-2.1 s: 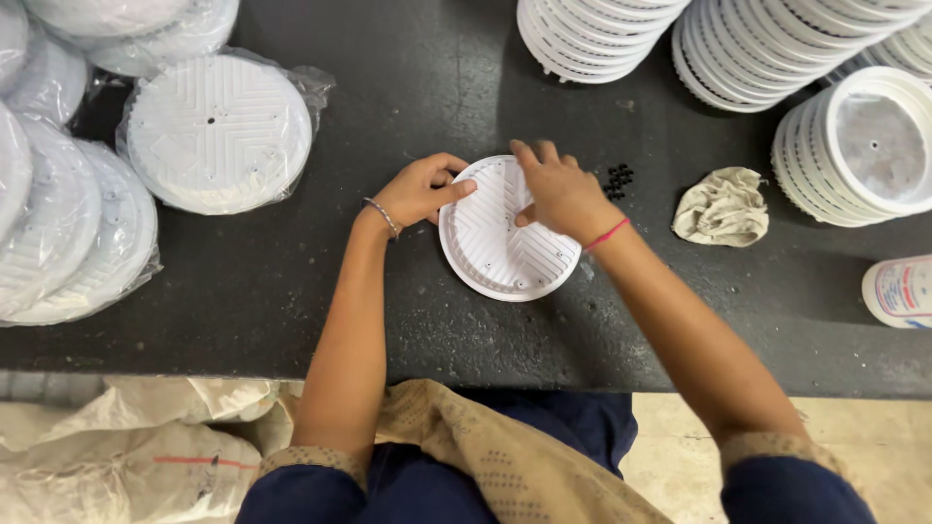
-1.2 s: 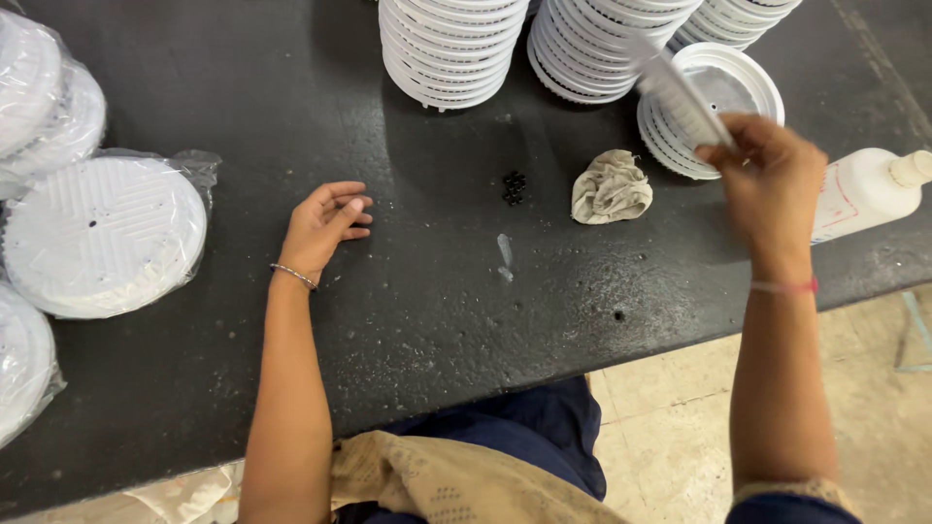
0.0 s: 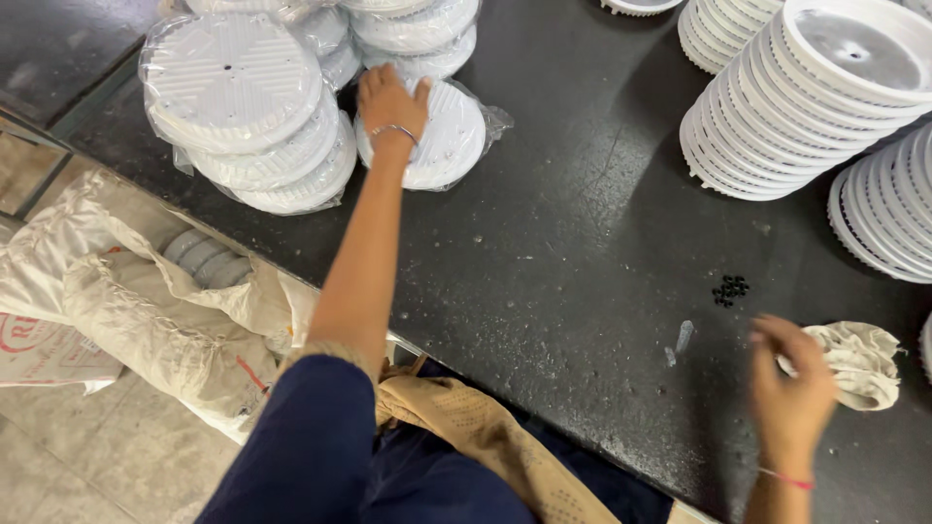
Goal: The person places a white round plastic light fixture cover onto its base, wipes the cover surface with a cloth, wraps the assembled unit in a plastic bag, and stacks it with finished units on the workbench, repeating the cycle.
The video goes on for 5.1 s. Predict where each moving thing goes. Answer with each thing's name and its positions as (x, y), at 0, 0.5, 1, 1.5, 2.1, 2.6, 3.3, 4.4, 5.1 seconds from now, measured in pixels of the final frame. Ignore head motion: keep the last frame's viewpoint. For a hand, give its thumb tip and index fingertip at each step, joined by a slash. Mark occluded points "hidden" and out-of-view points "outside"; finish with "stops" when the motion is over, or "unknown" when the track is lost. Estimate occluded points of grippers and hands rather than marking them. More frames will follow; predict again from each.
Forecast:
white round ribbed light housing: (424, 131) (530, 212) (541, 220) (505, 194) (507, 199) (502, 203) (511, 215) (593, 285) (647, 298)
white round ribbed light housing: hidden hidden hidden (537, 186) (539, 195) (538, 201) (545, 227) hidden hidden
clear plastic bag: (430, 132) (525, 213) (532, 220) (513, 198) (514, 206) (509, 215) (525, 225) (590, 297) (489, 238)
left hand: (437, 81)/(399, 62) (486, 216)/(459, 219) (587, 222)/(572, 172) (518, 200)/(517, 151) (515, 188)/(513, 186) (483, 181)/(485, 173) (477, 171)/(478, 165) (554, 218)/(541, 202) (401, 185)/(420, 190)
right hand: (762, 338)/(764, 329) (646, 302)/(643, 290) (623, 261)/(615, 240) (532, 221)/(542, 167) (531, 223)/(536, 214) (556, 242)/(562, 228) (621, 241)/(622, 233) (697, 337)/(703, 320) (723, 335)/(717, 335)

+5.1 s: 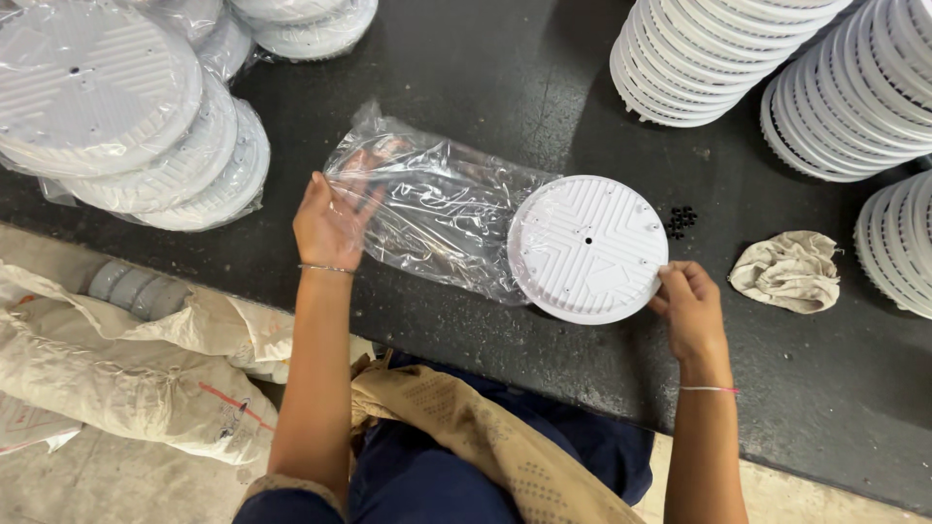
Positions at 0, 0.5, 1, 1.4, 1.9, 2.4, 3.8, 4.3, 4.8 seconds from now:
white round ribbed light housing: (588, 246) (568, 240) (576, 232) (559, 227) (529, 223) stops
clear plastic bag: (434, 208) (384, 205) (178, 331) hidden hidden hidden hidden hidden hidden
small black rubber grommet: hidden hidden hidden hidden hidden hidden (647, 225) (539, 215) (538, 216)
left hand: (317, 174)/(339, 175) (378, 245)/(329, 175) (181, 324)/(171, 318) (281, 265)/(266, 263) (268, 251)/(264, 252) (259, 345)/(274, 348) (464, 120)/(470, 121) (471, 121)/(476, 124) (473, 121)/(477, 122)
right hand: (663, 268)/(658, 268) (645, 260)/(639, 261) (657, 257)/(651, 261) (649, 254)/(640, 254) (617, 255)/(609, 256) (609, 253)/(602, 254) (650, 233)/(660, 226) (548, 221)/(548, 203) (544, 225)/(543, 210)

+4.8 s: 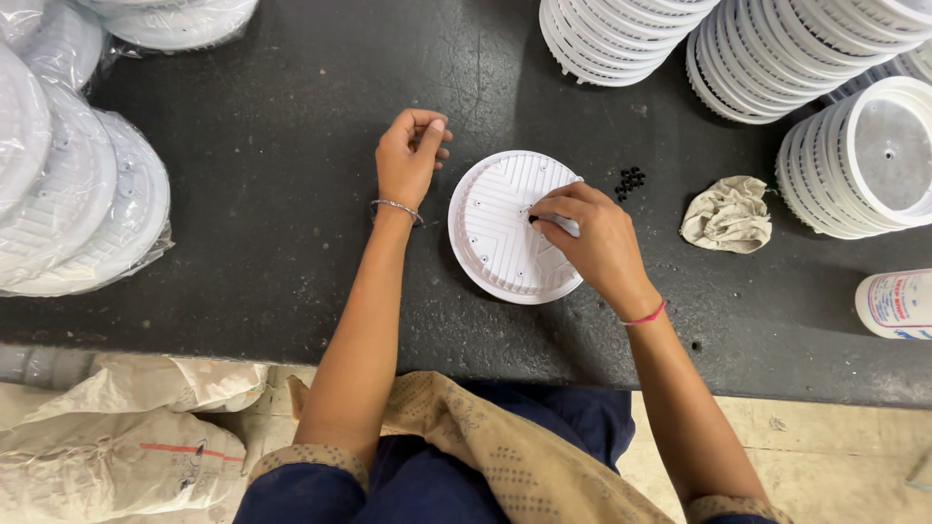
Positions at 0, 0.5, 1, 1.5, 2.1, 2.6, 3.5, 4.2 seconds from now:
white round ribbed light housing: (523, 226) (523, 226) (525, 224) (523, 222) (566, 252) (590, 259) (923, 152) (921, 153)
small black rubber grommet: (532, 218) (532, 221) hidden hidden (574, 248) (595, 252) (910, 155) (909, 154)
left hand: (439, 122)/(442, 122) (439, 121)/(442, 122) (439, 116)/(442, 116) (454, 120)/(451, 124) (499, 167)/(500, 142) (443, 134)/(443, 124) (443, 132)/(444, 130) (443, 135)/(445, 133)
right hand: (539, 227)/(536, 211) (548, 210)/(549, 166) (533, 225)/(522, 144) (534, 224)/(525, 138) (643, 274)/(614, 268) (662, 288)/(642, 274) (875, 202)/(881, 192) (870, 211)/(884, 200)

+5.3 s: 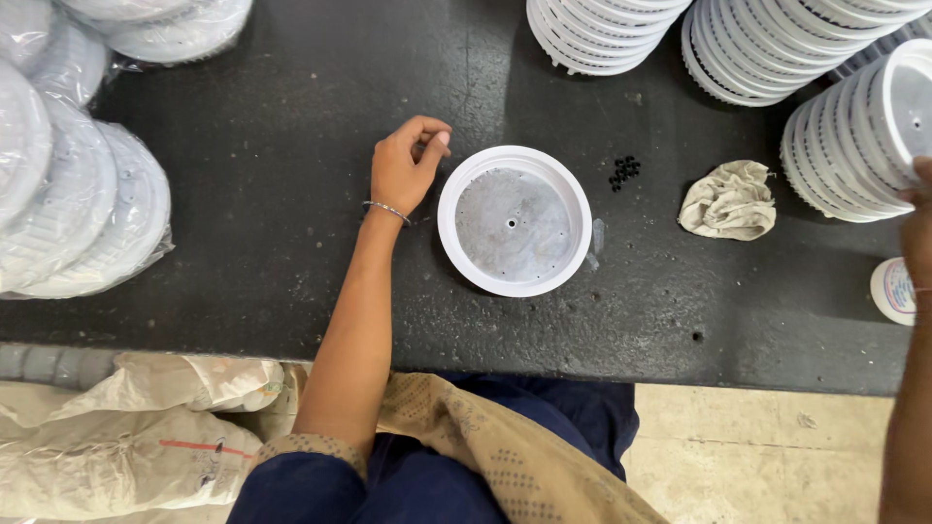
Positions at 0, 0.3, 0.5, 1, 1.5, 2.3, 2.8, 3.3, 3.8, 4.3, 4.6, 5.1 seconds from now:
small black rubber grommet: hidden hidden hidden hidden hidden hidden (611, 194) (518, 207) (518, 206) (531, 206) hidden hidden
left hand: (443, 134)/(444, 131) (442, 137)/(443, 132) (445, 140)/(445, 131) (445, 126)/(462, 126) (453, 139)/(474, 156) (465, 152)/(471, 156) (466, 152)/(472, 156) (471, 152)/(475, 154) (474, 152)/(476, 153) (485, 146)/(492, 135) (486, 143)/(494, 133) (468, 124)/(502, 129)
right hand: (894, 187)/(892, 174) (897, 182)/(908, 154) (766, 207)/(786, 173) (522, 274)/(513, 256) (596, 193)/(589, 187) (621, 203)/(627, 194) (613, 200)/(621, 191) (524, 214)/(522, 199) (524, 214)/(519, 202) (545, 197)/(563, 118) (534, 215)/(545, 120) (533, 218)/(547, 116)

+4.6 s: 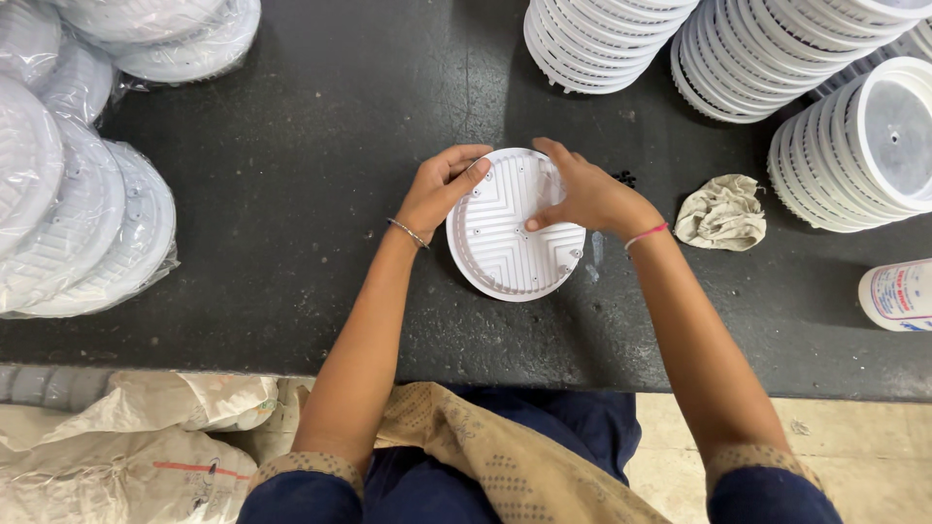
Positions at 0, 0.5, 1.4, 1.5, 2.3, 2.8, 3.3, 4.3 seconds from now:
white round ribbed light housing: (517, 224) (518, 222) outside outside (923, 132) (928, 137) hidden hidden
left hand: (484, 164)/(491, 154) (467, 147)/(500, 150) (461, 151)/(473, 151) (459, 154)/(470, 153) (465, 158)/(473, 155) (466, 161)/(473, 158) (412, 124)/(398, 107) outside
right hand: (531, 233)/(540, 141) (530, 236)/(542, 137) (909, 159)/(924, 150) (907, 166)/(920, 159) (862, 190)/(882, 174) (895, 198)/(905, 178) (711, 170)/(719, 160) (596, 172)/(592, 164)

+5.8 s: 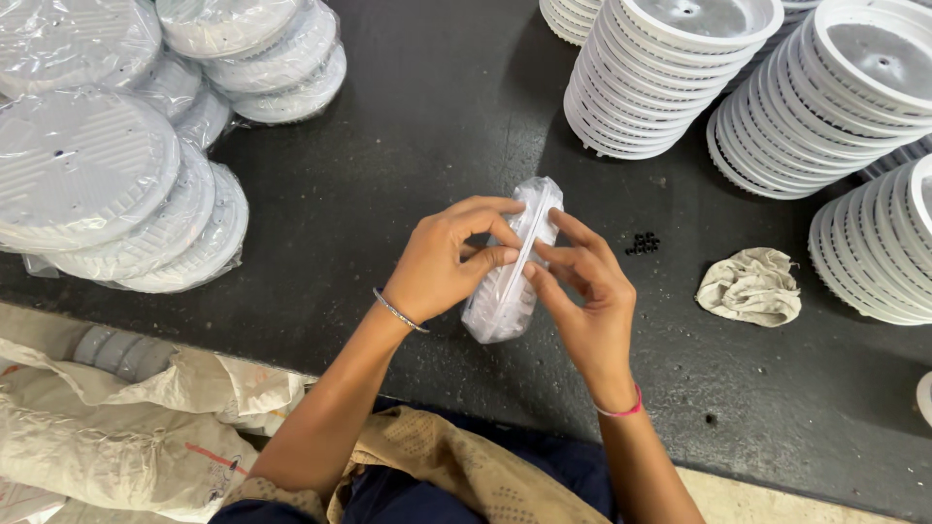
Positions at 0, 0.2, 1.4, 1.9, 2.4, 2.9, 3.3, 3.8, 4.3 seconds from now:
white round ribbed light housing: (499, 258) (501, 264) (516, 278) (445, 264) (454, 270) (465, 274) (465, 274) (462, 272) (527, 287)
white round ribbed light housing: (529, 265) (529, 271) (550, 288) hidden hidden hidden hidden hidden hidden
clear plastic bag: (514, 259) (516, 267) (532, 284) (455, 268) (465, 272) (480, 275) (485, 283) (475, 279) (439, 274)
left hand: (516, 254)/(514, 244) (518, 263)/(516, 253) (501, 258)/(496, 251) (428, 213)/(423, 212) (490, 254)/(487, 249) (501, 264)/(495, 252) (407, 230)/(400, 219) (395, 233)/(392, 237) (343, 224)/(344, 229)
right hand: (529, 269)/(536, 247) (539, 274)/(541, 260) (570, 296)/(581, 286) (608, 285)/(603, 281) (502, 294)/(502, 260) (561, 304)/(574, 266) (552, 353)/(540, 347) (531, 291)/(532, 289) (598, 307)/(595, 311)

